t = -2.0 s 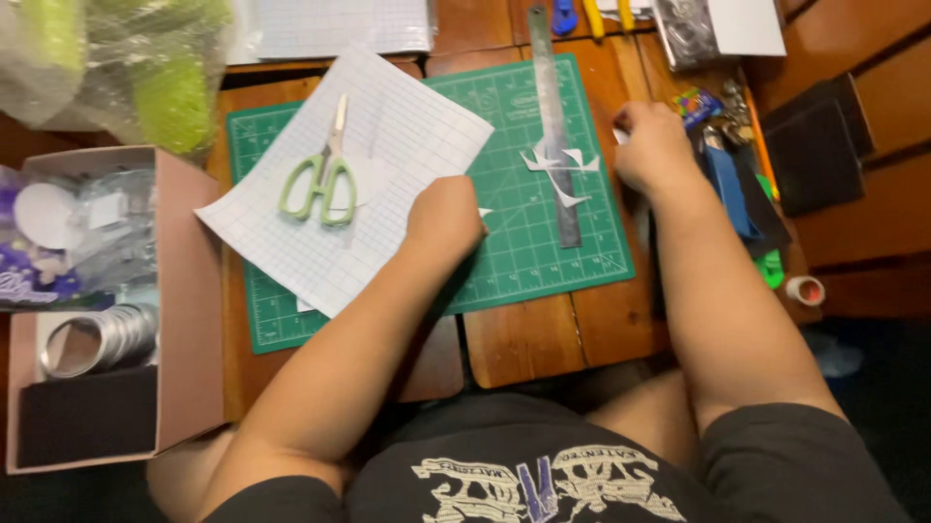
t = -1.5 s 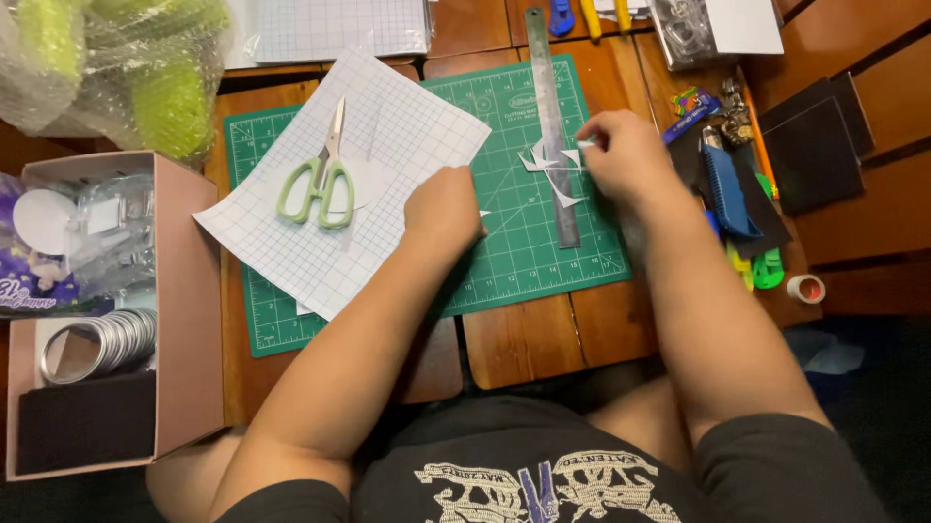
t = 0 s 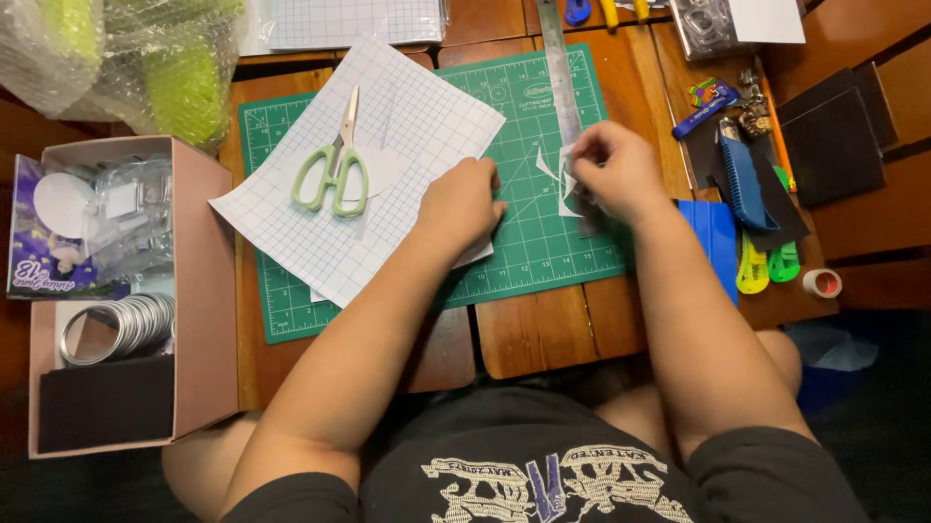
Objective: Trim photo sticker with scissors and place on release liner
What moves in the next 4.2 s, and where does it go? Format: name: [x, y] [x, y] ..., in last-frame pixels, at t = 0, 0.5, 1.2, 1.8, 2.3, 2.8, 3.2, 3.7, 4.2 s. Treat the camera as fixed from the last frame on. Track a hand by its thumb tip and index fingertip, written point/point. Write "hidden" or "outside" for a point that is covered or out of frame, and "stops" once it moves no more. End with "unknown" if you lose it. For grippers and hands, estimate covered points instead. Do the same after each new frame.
white paper scraps: [564, 174] [554, 156] [531, 173] [570, 185] [557, 184] [589, 151] [642, 153] [717, 197] [701, 189]
left hand: [497, 207]/[487, 190] [497, 224]/[478, 194] [497, 220]/[478, 215] [558, 184]/[562, 155] [558, 198]/[557, 177] [592, 162]/[579, 152] [649, 167]/[638, 155] [708, 204]/[720, 171] [693, 198]/[689, 183]
right hand: [578, 169]/[569, 157] [540, 179]/[556, 141] [538, 178]/[532, 174] [568, 208]/[574, 176] [564, 199]/[564, 195] [580, 164]/[593, 146] [640, 157]/[648, 149] [703, 201]/[721, 193] [677, 197]/[699, 190]

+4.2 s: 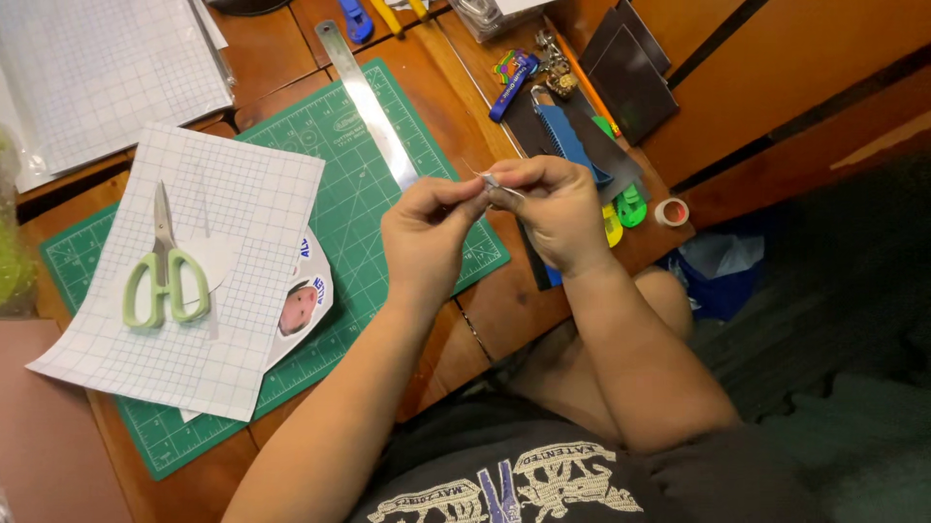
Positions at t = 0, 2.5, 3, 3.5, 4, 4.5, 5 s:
grid-printed backing sheet: [186, 270] [186, 270] [186, 270] [186, 270] [178, 277] [155, 268] [130, 284]
green-handled scissors: [164, 259] [164, 259] [164, 259] [164, 259] [159, 265] [144, 253] [178, 235]
printed photo sticker sheet: [295, 308] [295, 308] [295, 308] [295, 308] [296, 309] [287, 313] [269, 327]
left hand: [488, 195]/[476, 182] [261, 195]/[215, 168] [197, 405]/[151, 419] [196, 403]/[156, 421] [151, 375]/[144, 385] [99, 358]/[36, 351] [78, 366]/[27, 359]

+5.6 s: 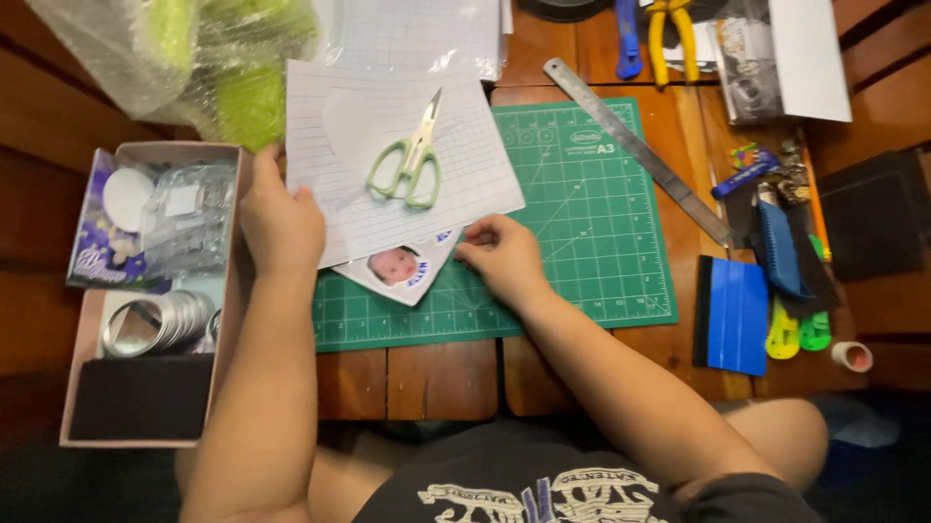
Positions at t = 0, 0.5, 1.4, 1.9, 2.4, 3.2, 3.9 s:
oval baby photo cutout: [356, 123] [350, 143] [350, 143] [350, 143] [350, 143] [346, 172] [332, 148]
rectangular adhesive magnet sheet: hidden hidden hidden hidden [807, 219] [568, 249] [566, 249]
left hand: [304, 194]/[279, 150] [424, 217]/[420, 200] [419, 212]/[418, 204] [381, 189]/[368, 172] [376, 175]/[338, 120] [369, 193]/[347, 139] [322, 148]/[300, 111]
right hand: [457, 250]/[467, 236] [546, 171]/[548, 163] [828, 179]/[862, 158] [871, 234]/[902, 212] [828, 243]/[812, 241] [628, 259]/[627, 252] [582, 273]/[602, 242]

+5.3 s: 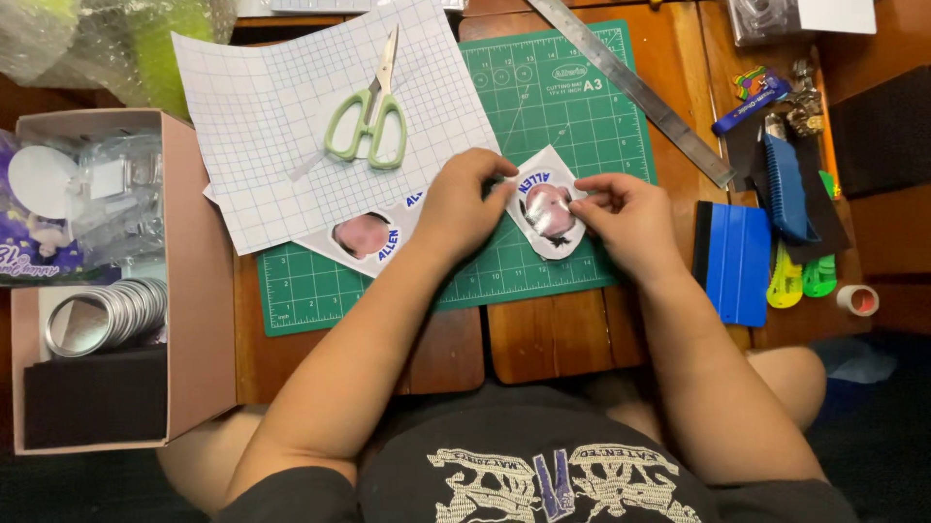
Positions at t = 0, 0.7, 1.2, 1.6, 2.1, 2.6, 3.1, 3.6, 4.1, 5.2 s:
oval baby photo cutout: [547, 211] [544, 205] [544, 202] [544, 200] [545, 201] [546, 198] [545, 196] [527, 208] [520, 257] [520, 257]
rectangular adhesive magnet sheet: [550, 189] [550, 189] [550, 189] [550, 189] [550, 189] [550, 189] [550, 189] [555, 201] [575, 192] [553, 155]
white release liner: hidden hidden hidden hidden hidden hidden hidden hidden [598, 160] [792, 214]
left hand: [510, 184]/[512, 172] [528, 225]/[523, 184] [528, 226]/[523, 184] [530, 226]/[527, 179] [527, 222]/[527, 179] [530, 232]/[526, 184] [530, 232]/[521, 183] [525, 245]/[530, 186] [535, 178]/[530, 143] [529, 130]/[524, 130]
right hand: [571, 207]/[578, 184] [602, 188]/[596, 173] [562, 233]/[570, 208] [568, 229]/[570, 207] [572, 225]/[570, 205] [569, 225]/[572, 209] [573, 223]/[583, 201] [576, 231]/[593, 207] [622, 167]/[616, 158] [851, 209]/[869, 185]

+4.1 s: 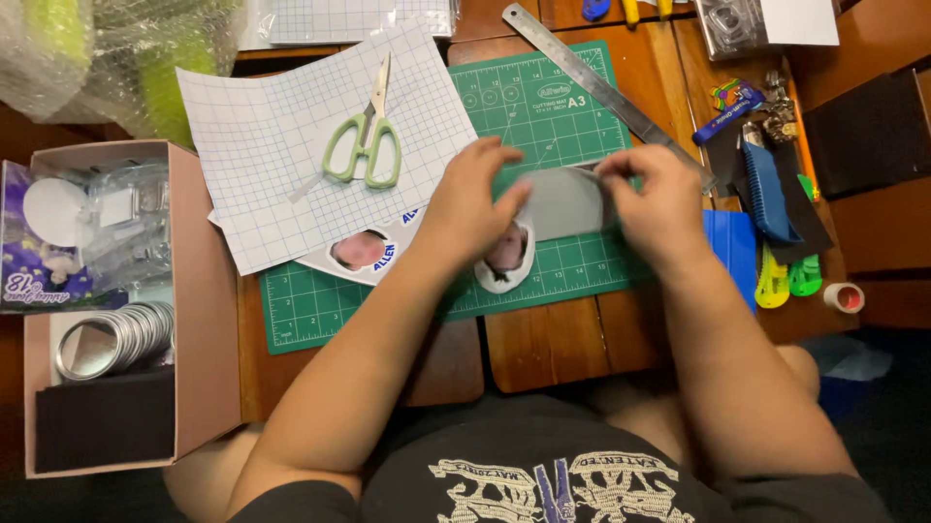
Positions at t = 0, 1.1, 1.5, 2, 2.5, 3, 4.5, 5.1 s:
oval baby photo cutout: [505, 253] [505, 253] [516, 270] [531, 280] [560, 223] [539, 168] [613, 213] [549, 216]
rectangular adhesive magnet sheet: [560, 202] [539, 169] [533, 172] [533, 172] [533, 172] [533, 172] [541, 211] [523, 223]
white release liner: [582, 171] [771, 216] [736, 221] stops
left hand: [523, 191]/[517, 158] [516, 146]/[512, 146] [520, 237]/[503, 199] [522, 263]/[511, 251] [539, 254]/[527, 251] [503, 167]/[498, 158] [541, 251]/[526, 188] [513, 212]/[517, 175]
right hand: [606, 178]/[600, 170] [826, 209]/[840, 187] [761, 211]/[790, 178] [548, 293]/[572, 247] [575, 251]/[588, 237] [576, 163]/[585, 134] [643, 229]/[642, 203] [580, 229]/[584, 204]

